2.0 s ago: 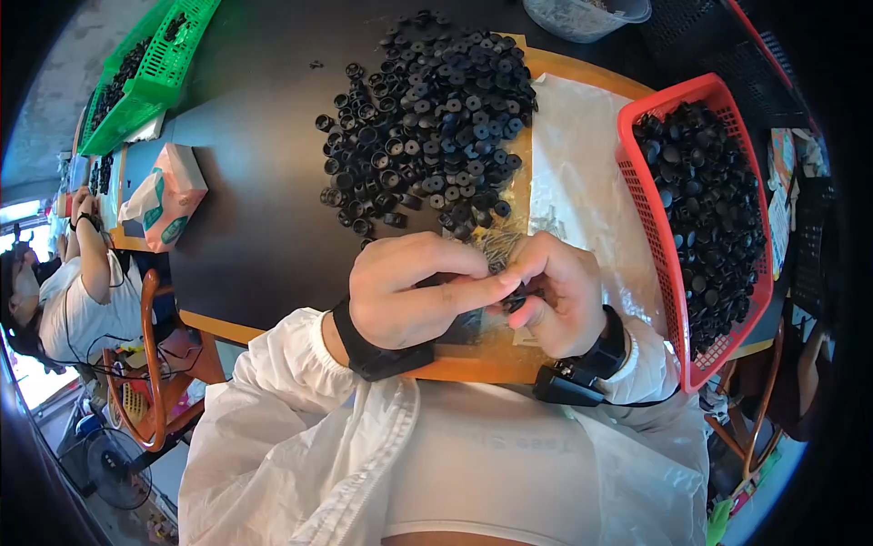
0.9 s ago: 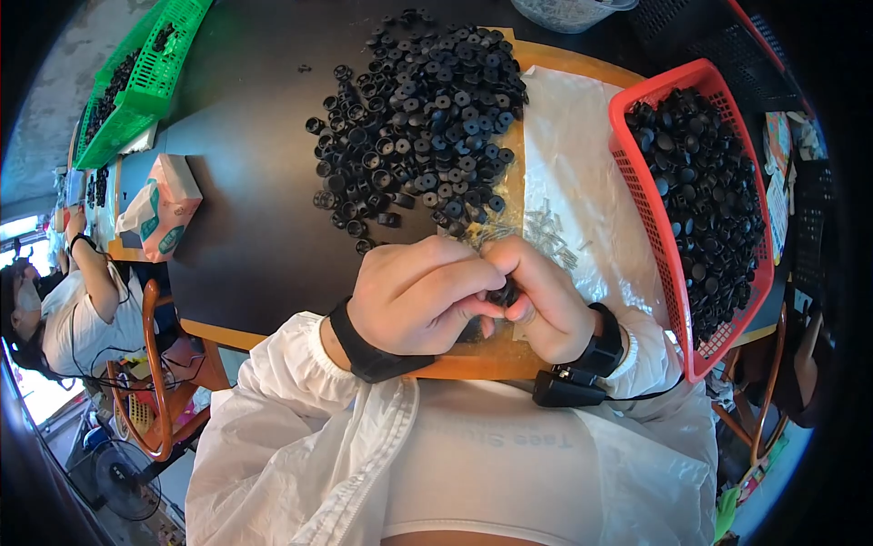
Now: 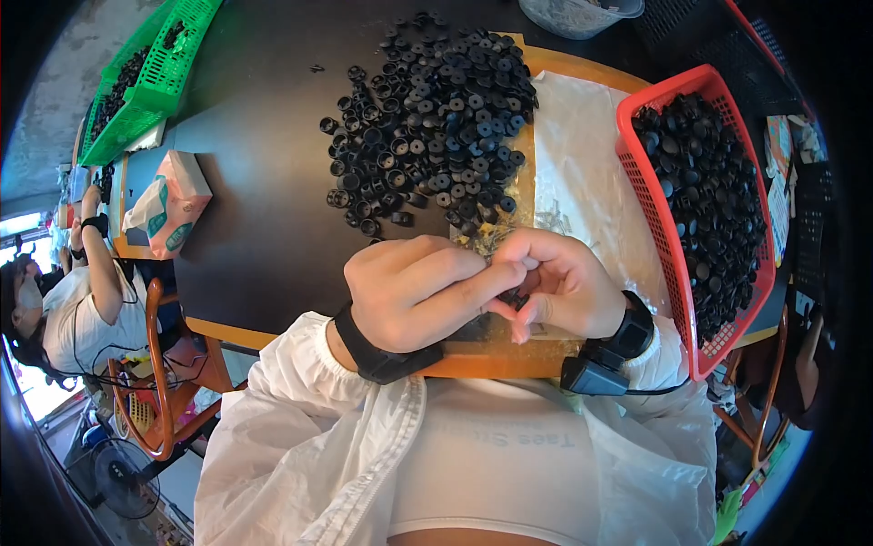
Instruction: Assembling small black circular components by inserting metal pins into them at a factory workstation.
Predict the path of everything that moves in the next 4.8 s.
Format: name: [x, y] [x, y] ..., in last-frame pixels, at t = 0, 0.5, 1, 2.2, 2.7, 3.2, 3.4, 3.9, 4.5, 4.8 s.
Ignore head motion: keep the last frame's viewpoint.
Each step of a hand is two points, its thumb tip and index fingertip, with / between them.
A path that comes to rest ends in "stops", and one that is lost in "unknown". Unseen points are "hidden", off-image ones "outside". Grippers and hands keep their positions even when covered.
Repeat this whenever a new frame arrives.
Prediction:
small black plastic disc: hidden hidden hidden [518, 194] [525, 215] [533, 206] [533, 204] [527, 212] [513, 238] [511, 241]
left hand: [486, 297]/[510, 268] [478, 303]/[511, 270] [497, 316]/[535, 289] [471, 250]/[474, 236] [487, 244]/[486, 233] [491, 255]/[496, 242] [477, 253]/[486, 237] [475, 246]/[482, 234] [488, 248]/[490, 196] [490, 249]/[488, 186]
right hand: [508, 310]/[495, 276] [508, 306]/[497, 279] [512, 317]/[520, 302] [523, 211]/[526, 186] [524, 229]/[525, 201] [530, 222]/[538, 190] [527, 221]/[538, 191] [526, 226]/[532, 200] [513, 254]/[511, 224] [513, 252]/[514, 224]

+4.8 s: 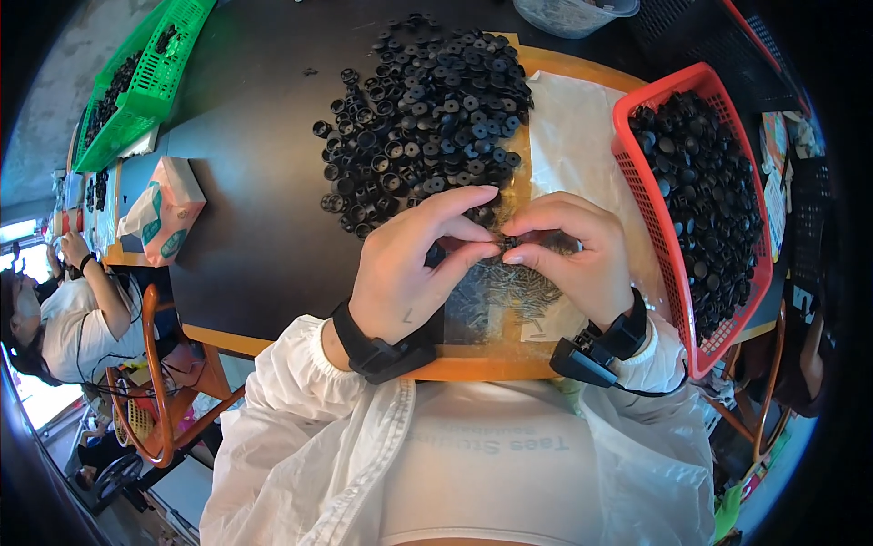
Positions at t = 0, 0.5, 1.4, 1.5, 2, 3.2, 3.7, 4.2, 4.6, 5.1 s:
small black plastic disc: [509, 244] [512, 242] [566, 218] [551, 226] [507, 243] [499, 260] [510, 267] [505, 258] [506, 265] [503, 275]
thin metal pin: [498, 244] [501, 244] [568, 217] [548, 226] [494, 242] hidden hidden hidden hidden hidden
black round plastic cap: hidden hidden hidden hidden [460, 228] [486, 258] [493, 264] [489, 256] [490, 260] [496, 272]
left hand: [487, 253]/[485, 189] [488, 252]/[494, 186] [435, 267]/[424, 223] [444, 258]/[437, 218] [455, 247]/[456, 206] [479, 278]/[478, 234] [483, 287]/[488, 240] [483, 279]/[482, 234] [483, 280]/[486, 236] [480, 290]/[490, 246]
right hand: [511, 255]/[511, 226] [514, 255]/[510, 228] [573, 233]/[564, 202] [556, 242]/[552, 209] [508, 260]/[508, 229] [499, 279]/[503, 247] [504, 282]/[515, 251] [506, 273]/[506, 241] [508, 267]/[498, 219] [510, 282]/[478, 247]

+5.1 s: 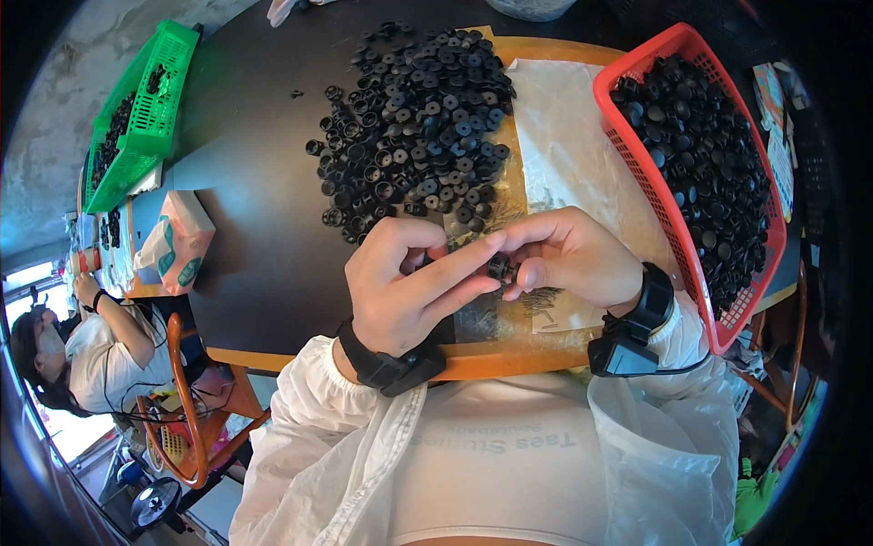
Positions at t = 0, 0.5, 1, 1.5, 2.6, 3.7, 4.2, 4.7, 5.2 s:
small black plastic disc: [503, 269] [498, 269] [501, 257] [504, 241] hidden hidden hidden hidden hidden
black round plastic cap: [496, 266] [493, 269] [496, 257] [500, 241] hidden hidden hidden hidden hidden
small black plastic disc: hidden hidden hidden hidden [505, 177] [510, 196] [513, 202] [531, 182] [526, 203]
thin metal pin: hidden hidden hidden hidden hidden [494, 198] [498, 206] [525, 181] [521, 204]
left hand: [484, 286]/[486, 241] [491, 284]/[497, 247] [483, 298]/[498, 269] [473, 313]/[455, 257] [474, 259]/[476, 249] [479, 207]/[468, 190] [483, 225]/[476, 199] [395, 222]/[383, 191] [392, 202]/[388, 177]
right hand: [511, 274]/[476, 244] [509, 275]/[482, 253] [500, 294]/[483, 276] [526, 253]/[518, 229] [513, 189]/[511, 163] [515, 214]/[504, 177] [516, 219]/[506, 188] [532, 199]/[530, 167] [528, 224]/[525, 191]

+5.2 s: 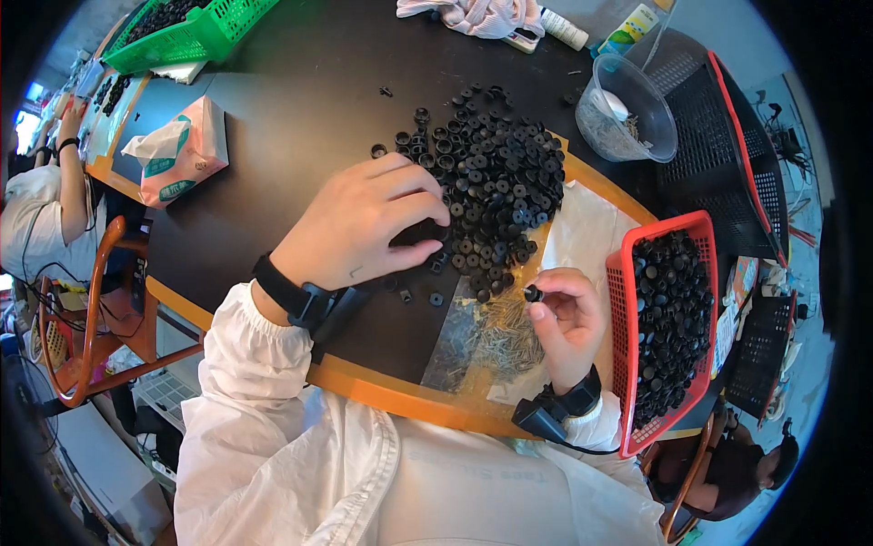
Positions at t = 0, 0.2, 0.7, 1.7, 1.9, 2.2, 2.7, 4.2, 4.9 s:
small black plastic disc: [532, 293] [519, 303] [508, 305] [512, 309] [513, 307] [512, 307] [502, 323] hidden hidden
thin metal pin: [528, 292] [511, 301] hidden hidden hidden hidden hidden hidden hidden
black round plastic cap: hidden [476, 275] [500, 303] [500, 305] [501, 304] [501, 304] [497, 322] hidden hidden
small black plastic disc: hidden hidden hidden hidden hidden hidden hidden [506, 274] [500, 298]
left hand: [426, 240]/[441, 219] [456, 279]/[483, 262] [484, 314]/[510, 288] [483, 323]/[502, 289] [487, 320]/[502, 287] [488, 319]/[501, 285] [480, 331]/[502, 298] [453, 342]/[455, 331] [481, 307]/[488, 296]
right hand: [525, 309]/[537, 284] [514, 313]/[524, 290] [503, 318]/[514, 292] [506, 320]/[514, 298] [506, 322]/[511, 294] [502, 323]/[511, 291] [491, 335]/[493, 298] [515, 288]/[521, 268] [499, 314]/[504, 289]

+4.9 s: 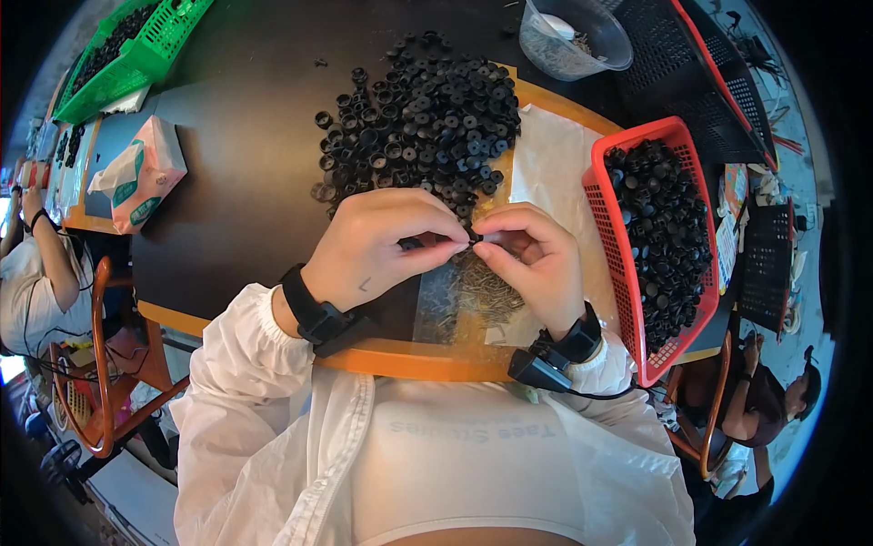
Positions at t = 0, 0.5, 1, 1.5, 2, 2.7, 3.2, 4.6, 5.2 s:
small black plastic disc: [475, 238] [475, 244] [487, 250] [490, 245] [480, 247] [485, 248] [490, 255] [537, 231] hidden
black round plastic cap: hidden hidden hidden [400, 161] [469, 243] [472, 246] [478, 252] [532, 230] hidden
left hand: [454, 249]/[458, 236] [453, 250]/[458, 237] [438, 219]/[428, 168] [389, 170]/[393, 150] [455, 259]/[470, 224] [460, 263]/[468, 229] [466, 270]/[473, 233] [457, 287]/[479, 242] [448, 259]/[457, 250]
right hand: [477, 254]/[478, 228] [476, 259]/[480, 233] [484, 272]/[486, 236] [490, 261]/[483, 232] [480, 264]/[485, 238] [480, 266]/[488, 239] [483, 274]/[497, 245] [524, 253]/[532, 214] [508, 196]/[508, 178]

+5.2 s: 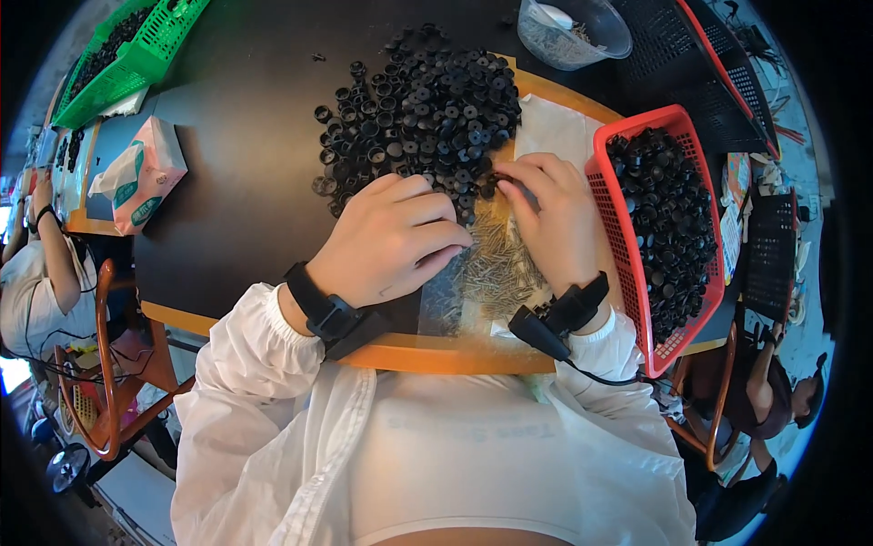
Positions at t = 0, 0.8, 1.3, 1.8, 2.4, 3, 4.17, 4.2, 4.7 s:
small black plastic disc: hidden [483, 185] [490, 212] [481, 228] [516, 208] [489, 231] [480, 249] stops
thin metal pin: hidden hidden [476, 222] [475, 228] [505, 207] [479, 229] hidden hidden hidden
left hand: [450, 252]/[459, 243] [453, 254]/[460, 245] [455, 232]/[463, 216] [457, 235]/[467, 218] [376, 162]/[357, 150] [454, 245]/[468, 209] [454, 256]/[467, 217] [455, 257]/[467, 217] [457, 263]/[466, 226]
right hand: [509, 188]/[508, 170] [492, 196]/[495, 175] [490, 227]/[491, 194] [481, 244]/[480, 215] [511, 220]/[511, 195] [481, 251]/[491, 221] [463, 267]/[487, 239] [463, 268]/[487, 239] [463, 271]/[490, 245]

